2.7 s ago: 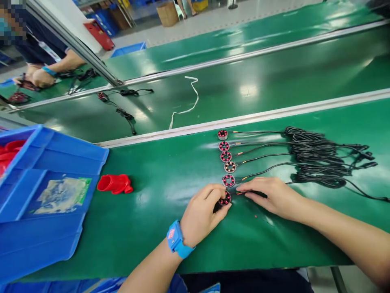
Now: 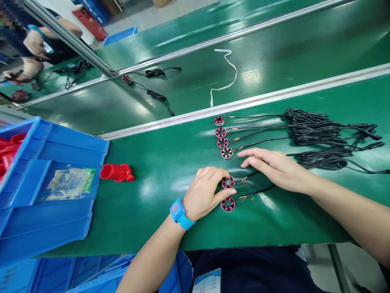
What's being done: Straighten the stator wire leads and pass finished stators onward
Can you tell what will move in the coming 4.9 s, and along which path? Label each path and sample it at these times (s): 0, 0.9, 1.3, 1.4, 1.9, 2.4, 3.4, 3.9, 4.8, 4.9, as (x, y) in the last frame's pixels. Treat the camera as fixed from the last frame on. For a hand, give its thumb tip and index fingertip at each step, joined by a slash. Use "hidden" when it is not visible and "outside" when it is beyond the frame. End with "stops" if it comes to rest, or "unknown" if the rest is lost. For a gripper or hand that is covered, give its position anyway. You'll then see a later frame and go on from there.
copper stator with black cable: (227, 153) (224, 159) (226, 159) (226, 160) (221, 164) stops
pink stator with black cable: (222, 143) (222, 143) (222, 143) (222, 143) (222, 143) (221, 145) (224, 157) stops
pink stator with black cable: (221, 133) (221, 133) (221, 133) (221, 133) (221, 133) (221, 133) (221, 134) (223, 137) (221, 145) (221, 145)
left hand: (236, 189)/(229, 179) (229, 163)/(222, 157) (230, 164)/(222, 157) (231, 165)/(225, 158) (224, 155)/(227, 144) (224, 151)/(220, 146) (224, 140)/(221, 127) (225, 143)/(221, 128) (220, 127)/(219, 109) (221, 128)/(220, 109)
right hand: (249, 159)/(239, 157) (234, 151)/(236, 159) (234, 158)/(236, 157) (234, 151)/(234, 156) (243, 137)/(234, 130) (231, 148)/(230, 145) (228, 119)/(229, 128) (228, 128)/(228, 133) (221, 116)/(227, 122) (220, 111)/(227, 119)

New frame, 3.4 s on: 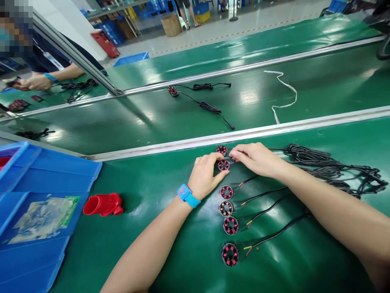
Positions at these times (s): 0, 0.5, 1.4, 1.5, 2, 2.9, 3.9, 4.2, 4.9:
pink stator with black cable: (224, 165) (226, 170) (224, 179) stops
pink stator with black cable: (222, 151) (222, 151) (221, 153) (222, 155) (216, 163) (221, 167) stops
pink stator with black cable: (174, 92) (174, 92) (174, 92) (174, 92) (174, 92) (204, 78) (215, 75) (249, 71) hidden
copper stator with black cable: hidden hidden hidden hidden (192, 79) (209, 80) (226, 74) (252, 80) hidden
left hand: (227, 171)/(224, 158) (228, 176)/(225, 163) (223, 157)/(223, 141) (223, 158)/(224, 142) (229, 167)/(220, 166) (221, 151)/(218, 144) (223, 150)/(218, 138) (226, 145)/(220, 131) (279, 105)/(278, 96)
right hand: (232, 152)/(232, 159) (232, 162)/(232, 166) (225, 149)/(231, 153) (225, 145)/(231, 150) (245, 114)/(244, 114) (245, 80)/(252, 69) (269, 93)/(273, 79) (300, 107)/(304, 93) (383, 129)/(372, 122)

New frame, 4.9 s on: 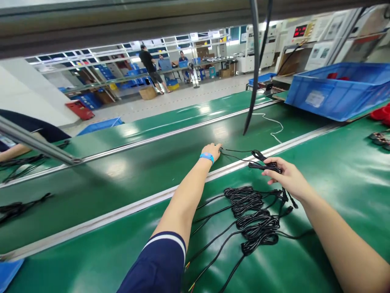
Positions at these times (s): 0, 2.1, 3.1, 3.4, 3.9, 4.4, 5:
pink stator with black cable: outside outside outside (264, 229) (327, 204) hidden hidden
pink stator with black cable: outside outside (205, 263) (268, 221) hidden hidden hidden
copper stator with black cable: (172, 279) (172, 279) (193, 257) (255, 217) hidden hidden hidden
pink stator with black cable: (175, 257) (175, 257) (192, 238) (253, 205) hidden hidden hidden
pink stator with black cable: (173, 239) (173, 239) (188, 233) (251, 202) hidden hidden hidden
pink stator with black cable: (170, 226) (170, 226) (186, 220) (246, 191) hidden hidden hidden
pink stator with black cable: hidden hidden hidden hidden outside outside (164, 266)
copper stator with black cable: hidden hidden hidden hidden outside outside (178, 236)
left hand: (220, 153)/(219, 147) outside unknown
right hand: (263, 171)/(264, 163) (261, 252)/(250, 198) (275, 215)/(254, 189) (324, 185)/(309, 161) (287, 265)/(281, 226) outside (253, 227)/(251, 216)

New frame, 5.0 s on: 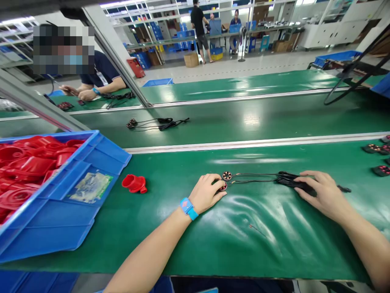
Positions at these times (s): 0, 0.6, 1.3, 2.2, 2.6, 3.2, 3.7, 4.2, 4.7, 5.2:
pink stator with black cable: (223, 186) (226, 187) (227, 187) (228, 191) (230, 197) (228, 203) stops
copper stator with black cable: (227, 176) (228, 176) (226, 176) (227, 176) (227, 176) (227, 176) (226, 178) (229, 181) (228, 189) (226, 191)
left hand: (225, 192)/(224, 187) (228, 193)/(225, 188) (230, 190)/(228, 181) (230, 196)/(227, 193) (232, 200)/(230, 193) (232, 198)/(226, 178) (227, 181)/(232, 167) (231, 184)/(234, 171) (235, 197)/(227, 193) (213, 160)/(211, 154)
right hand: (299, 188)/(296, 181) (303, 185)/(313, 185) (309, 184)/(309, 176) (246, 194)/(243, 184) (238, 197)/(241, 199) (249, 188)/(242, 182) (235, 184)/(233, 178) (238, 177)/(238, 182) (240, 186)/(231, 173) (269, 166)/(270, 163)

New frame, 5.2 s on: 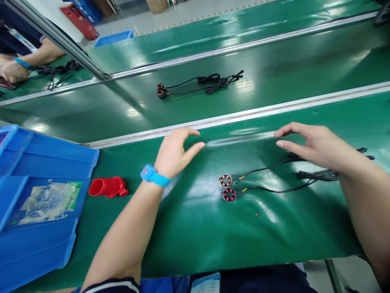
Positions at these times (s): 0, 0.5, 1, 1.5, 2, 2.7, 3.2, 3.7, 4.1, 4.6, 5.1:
copper stator with black cable: (161, 93) (161, 93) (174, 79) (179, 146) (184, 149) (227, 165) (222, 164) (223, 165) (221, 169) stops
copper stator with black cable: (161, 87) (161, 87) (172, 76) (179, 138) (184, 140) (229, 148) (228, 148) (228, 148) (228, 148) (223, 150) (224, 153)
left hand: (204, 144)/(199, 136) (173, 101)/(164, 88) (180, 93)/(175, 88) (191, 150)/(183, 144) (188, 156)/(189, 152) (229, 172)/(227, 168) (229, 173)/(226, 160) (231, 172)/(227, 163) (228, 158)/(223, 151) (224, 155)/(223, 142) (225, 158)/(224, 146)
right hand: (279, 144)/(277, 138) (288, 148)/(280, 144) (284, 148)/(279, 141) (244, 100)/(232, 93) (239, 106)/(235, 99) (295, 140)/(290, 133) (233, 162)/(236, 167) (233, 170)/(232, 165) (248, 153)/(238, 138) (232, 153)/(232, 148) (230, 144)/(229, 147)

